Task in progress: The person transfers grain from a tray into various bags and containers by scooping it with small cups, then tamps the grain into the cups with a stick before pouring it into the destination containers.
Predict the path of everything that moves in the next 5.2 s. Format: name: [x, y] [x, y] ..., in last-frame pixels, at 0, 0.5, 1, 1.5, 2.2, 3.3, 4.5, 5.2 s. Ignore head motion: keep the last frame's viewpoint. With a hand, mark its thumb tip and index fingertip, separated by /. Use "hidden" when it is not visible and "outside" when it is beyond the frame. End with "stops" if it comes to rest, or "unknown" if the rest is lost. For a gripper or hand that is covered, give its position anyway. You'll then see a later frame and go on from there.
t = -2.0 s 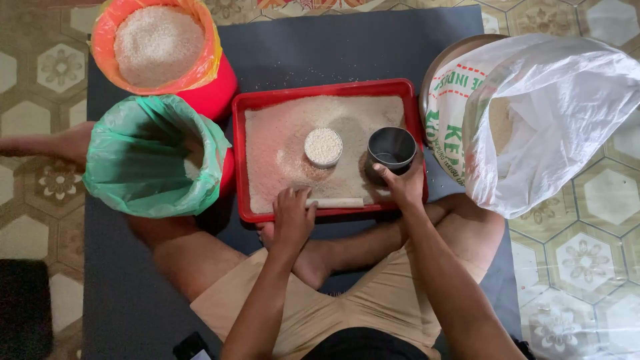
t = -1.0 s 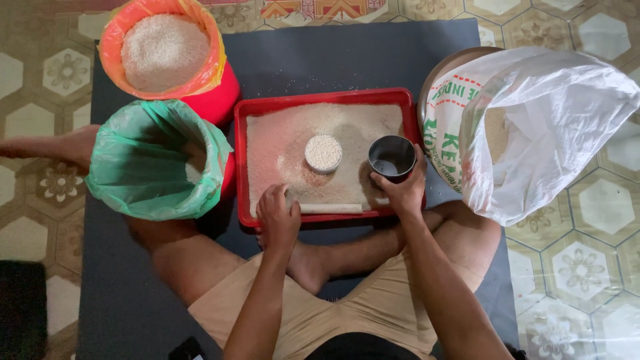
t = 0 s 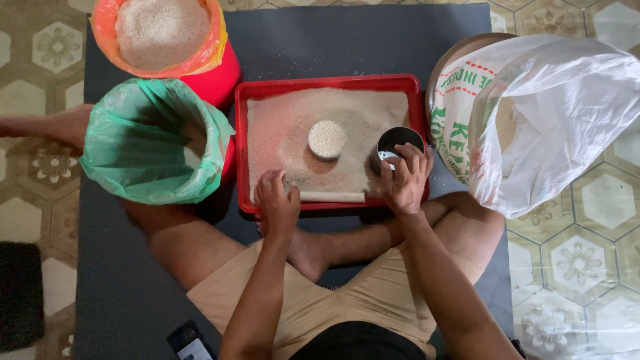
small silver measuring cup: [326, 141] [326, 141] [333, 136] [237, 114] [159, 132] [162, 131] [299, 157] [320, 146]
large dark metal cup: [398, 151] [399, 152] [403, 151] [402, 154] [402, 154] [402, 150] [378, 117] [373, 134]
left hand: [294, 183]/[286, 169] [309, 182]/[291, 164] [356, 145]/[316, 118] [262, 113]/[200, 95] [126, 128]/[145, 115] [132, 128]/[145, 115] [324, 176]/[288, 143] [344, 152]/[305, 139]
right hand: [381, 161]/[386, 161] [405, 160]/[418, 147] [380, 162]/[419, 136] [384, 167]/[423, 140] [384, 166]/[436, 141] [380, 165]/[421, 142] [381, 144]/[361, 100] [357, 158]/[385, 110]

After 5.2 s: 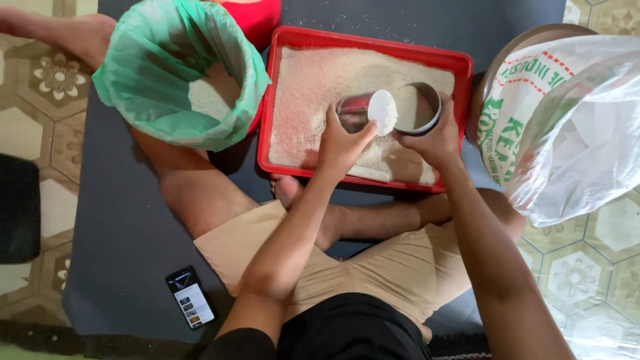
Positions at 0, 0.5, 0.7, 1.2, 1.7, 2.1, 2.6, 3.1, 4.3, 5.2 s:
small silver measuring cup: [365, 112] [363, 107] [371, 103] [374, 102] [375, 111] stops
large dark metal cup: [416, 110] [446, 103] [440, 95] [427, 85] [429, 88] [432, 89] [438, 85] [437, 84] [428, 73] [411, 135]
white leveling stick: [364, 173] [364, 173] [364, 173] [364, 173] [364, 173] [364, 167] [367, 165] [341, 145] [326, 137] [326, 137]
left hand: [384, 124]/[339, 100] [364, 135]/[370, 99] [376, 126]/[382, 109] [368, 134]/[379, 113] [347, 163]/[350, 154] [344, 169]/[346, 155] [348, 170]/[346, 156] [324, 155]/[321, 138] [314, 153]/[310, 139] [314, 152]/[312, 138]
right hand: [391, 133]/[433, 86] [415, 129]/[471, 81] [417, 128]/[466, 72] [415, 116]/[441, 56] [414, 118]/[431, 54] [418, 120]/[429, 58] [421, 116]/[429, 56] [425, 121]/[424, 57] [438, 97]/[400, 59] [396, 165]/[422, 118]

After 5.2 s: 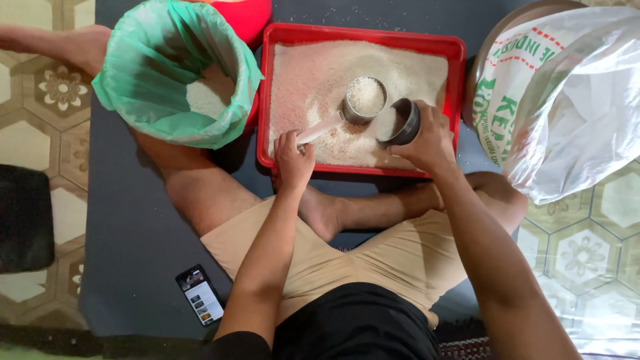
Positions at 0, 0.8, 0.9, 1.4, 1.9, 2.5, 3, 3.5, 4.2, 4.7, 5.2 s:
large dark metal cup: [403, 123] [395, 77] [397, 73] [423, 113] [420, 127] [424, 125] stops
white leveling stick: [317, 130] [305, 114] [302, 113] [303, 110] [317, 109] [344, 71] [353, 75] [362, 84] [362, 87] [360, 76] [376, 109]
left hand: [307, 146]/[305, 133] [305, 139]/[296, 134] [306, 136]/[296, 135] [308, 126]/[306, 137] [311, 102]/[324, 108] [346, 101]/[333, 84] [341, 97]/[337, 76] [344, 104]/[346, 86] [339, 107]/[342, 87] [340, 95]/[341, 77] [354, 126]/[356, 110]
right hand: [390, 154]/[413, 105] [403, 99]/[370, 63] [405, 101]/[367, 61] [404, 141]/[449, 87] [399, 151]/[446, 109] [396, 145]/[450, 111] stops

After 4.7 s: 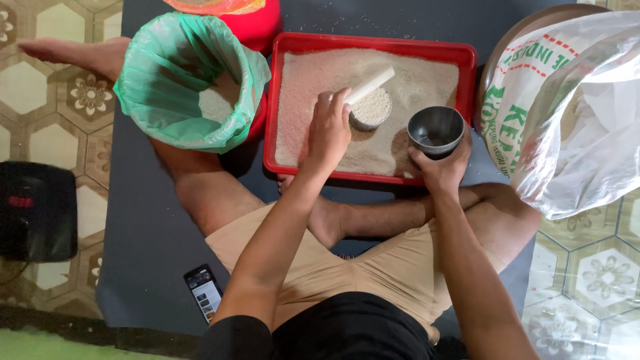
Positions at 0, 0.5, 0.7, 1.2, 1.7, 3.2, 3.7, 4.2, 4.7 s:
small silver measuring cup: [370, 109] [370, 109] [370, 109] [370, 109] [370, 109] [222, 64] [209, 58] [183, 45] [188, 46]
white leveling stick: [367, 86] [382, 118] [380, 107] [381, 111] [370, 160] [362, 166] stops
left hand: [348, 105]/[349, 88] [360, 135]/[362, 119] [356, 123]/[359, 108] [355, 124]/[362, 108] [352, 170]/[354, 153] [199, 55]/[198, 43] [168, 55]/[191, 43] [136, 40]/[157, 34] [137, 39]/[163, 36]
right hand: [405, 152]/[460, 121] [405, 151]/[462, 121] [406, 151]/[461, 121] [409, 149]/[464, 121] [409, 150]/[464, 121] [417, 147]/[462, 120] stops

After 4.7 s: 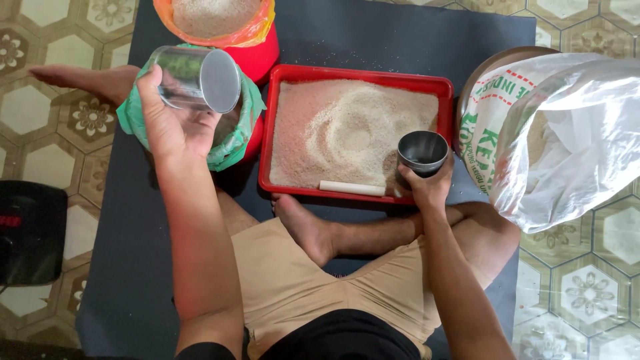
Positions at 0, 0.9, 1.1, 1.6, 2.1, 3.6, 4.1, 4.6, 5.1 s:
small silver measuring cup: [196, 79] [265, 98] [302, 124] [329, 148] [333, 152] [334, 155] [333, 157] [334, 160] [339, 156]
left hand: [151, 72]/[172, 70] [251, 83]/[243, 78] [295, 106]/[280, 105] [330, 140]/[301, 141] [330, 144]/[313, 147] [350, 174]/[317, 134] [350, 174]/[317, 136] [349, 176]/[316, 138] [358, 171]/[321, 135]

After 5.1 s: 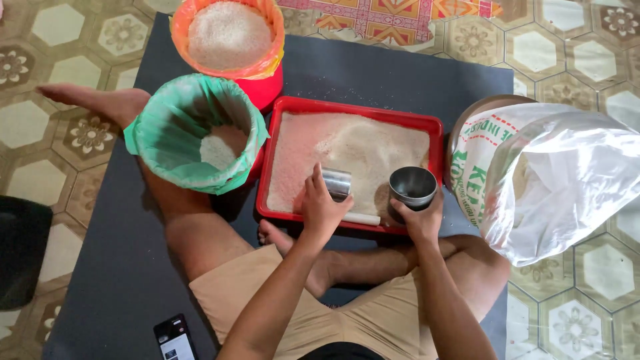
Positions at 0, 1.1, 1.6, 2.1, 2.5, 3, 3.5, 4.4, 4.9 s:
small silver measuring cup: [334, 184] [354, 163] [308, 170] [307, 180] [308, 179] [310, 182] [345, 171] [340, 166] [338, 168]
large dark metal cup: [412, 189] [413, 189] [412, 188] [412, 189] [413, 187] [396, 191] [381, 178] [404, 171] [397, 166]
left hand: [351, 199]/[317, 164] [368, 166]/[334, 151] [323, 179]/[284, 152] [322, 194]/[290, 158] [326, 194]/[289, 159] [326, 196]/[290, 163] [363, 189]/[326, 156] [343, 183]/[344, 182] [331, 212]/[330, 191]
right hand: [389, 201]/[432, 180] [389, 199]/[432, 181] [389, 199]/[432, 180] [389, 198]/[431, 181] [390, 206]/[434, 172] [387, 217]/[402, 174] [366, 204]/[385, 163] [378, 192]/[424, 156] [379, 193]/[419, 148]

